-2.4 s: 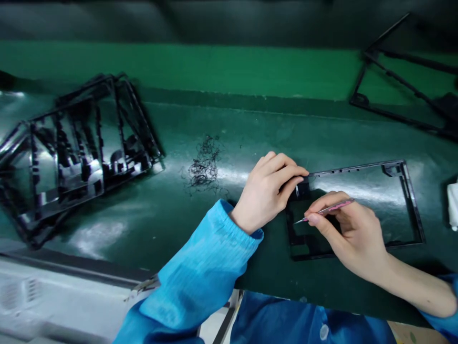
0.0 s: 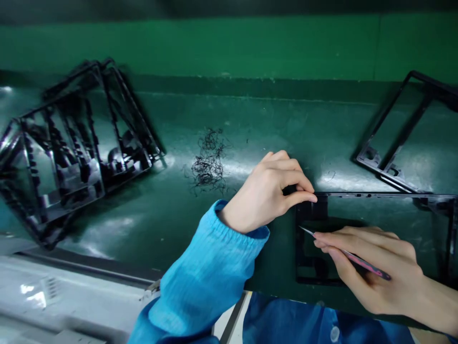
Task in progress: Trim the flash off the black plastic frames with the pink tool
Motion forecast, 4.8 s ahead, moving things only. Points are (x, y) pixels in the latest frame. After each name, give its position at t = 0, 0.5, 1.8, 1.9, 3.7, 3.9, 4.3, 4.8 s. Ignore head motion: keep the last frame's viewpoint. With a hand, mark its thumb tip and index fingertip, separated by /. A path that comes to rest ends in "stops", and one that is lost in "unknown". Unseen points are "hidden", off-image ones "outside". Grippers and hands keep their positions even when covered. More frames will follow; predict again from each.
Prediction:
black plastic frame: (379, 239) (381, 236) (374, 239) (373, 239) (371, 240) (372, 247) (415, 277) hidden
pink trimming knife: (347, 254) (343, 245) (338, 275) (337, 275) (353, 269) (397, 296) outside hidden
left hand: (318, 197)/(310, 195) (312, 185)/(313, 191) (315, 193)/(310, 196) (315, 192)/(310, 196) (313, 193)/(310, 194) (317, 195)/(313, 191) (358, 210)/(325, 201) unknown
right hand: (335, 246)/(319, 242) (331, 238)/(315, 231) (334, 269)/(309, 273) (333, 270)/(311, 277) (345, 259)/(332, 278) unknown

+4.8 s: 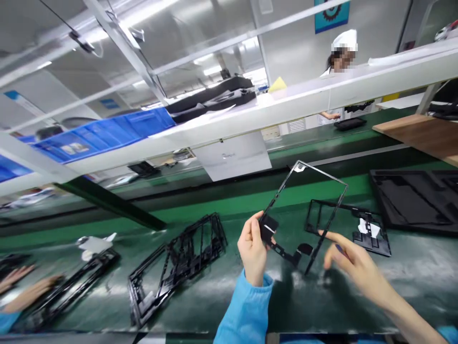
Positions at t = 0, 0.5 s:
black plastic frame: (303, 216) (299, 191)
left hand: (257, 220)/(262, 214) (323, 278)/(316, 251)
right hand: (327, 247)/(319, 242) (333, 195)/(332, 217)

